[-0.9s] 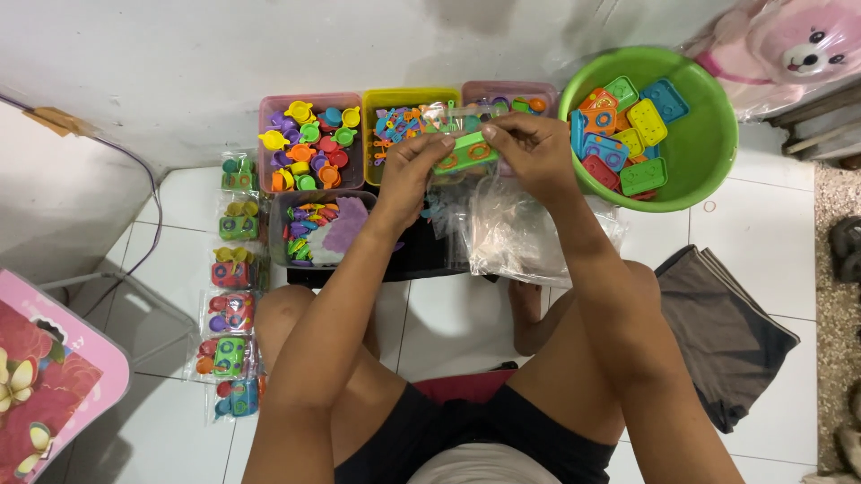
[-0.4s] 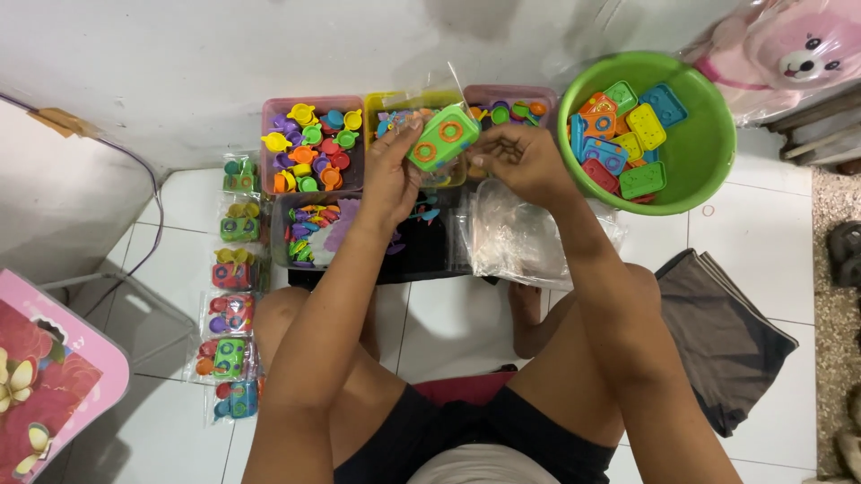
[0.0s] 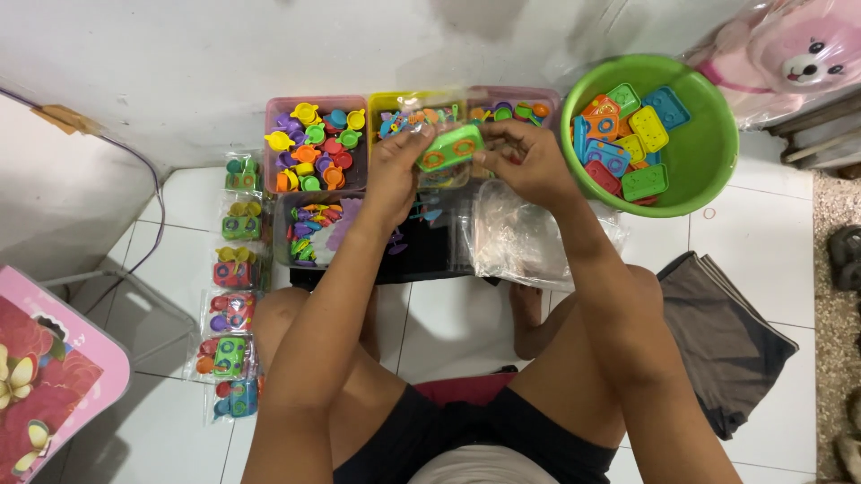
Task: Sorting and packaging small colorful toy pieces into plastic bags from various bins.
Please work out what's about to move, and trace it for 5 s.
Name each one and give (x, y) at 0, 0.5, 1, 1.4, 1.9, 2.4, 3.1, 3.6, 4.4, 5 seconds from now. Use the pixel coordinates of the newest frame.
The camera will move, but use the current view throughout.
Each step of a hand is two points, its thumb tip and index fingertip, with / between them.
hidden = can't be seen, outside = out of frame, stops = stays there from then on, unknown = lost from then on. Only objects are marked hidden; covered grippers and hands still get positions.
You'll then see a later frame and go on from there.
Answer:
green toy stove with orange burners: (451, 148) (465, 158) (493, 182) (478, 171) (425, 141) (397, 147) (395, 149) (397, 151) (413, 148) hidden
clear plastic bag: (441, 134) (471, 141) (503, 147) (489, 144) (426, 111) (396, 122) (393, 120) (395, 122) (412, 123) (491, 135)
small pink-red toy piece: hidden hidden hidden hidden hidden hidden hidden hidden (465, 154) (484, 150)
left hand: (428, 130)/(437, 136) (471, 158)/(470, 123) (491, 199)/(487, 158) (464, 163)/(469, 153) (405, 128)/(410, 115) (375, 127)/(379, 114) (379, 126)/(385, 114) (382, 126)/(390, 116) (403, 129)/(407, 120) (488, 182)/(463, 134)
right hand: (476, 158)/(479, 134) (484, 146)/(486, 141) (507, 120)/(510, 128) (517, 127)/(513, 112) (461, 164)/(467, 154) (421, 222)/(411, 213) (433, 214)/(425, 206) (440, 213)/(439, 206) (473, 150)/(470, 149) (486, 146)/(490, 149)

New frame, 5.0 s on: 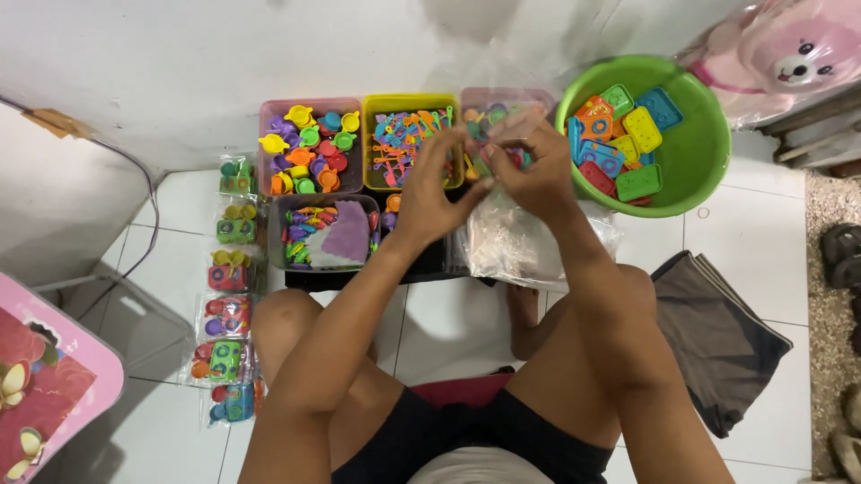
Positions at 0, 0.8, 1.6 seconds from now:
clear plastic bag: (495, 137) (467, 134) (490, 154)
small pink-red toy piece: (488, 152) (529, 118) (500, 127)
left hand: (493, 184)/(467, 136) (439, 153)/(441, 139) (463, 171)/(474, 151)
right hand: (490, 148)/(495, 151) (541, 108)/(550, 97) (519, 127)/(527, 114)

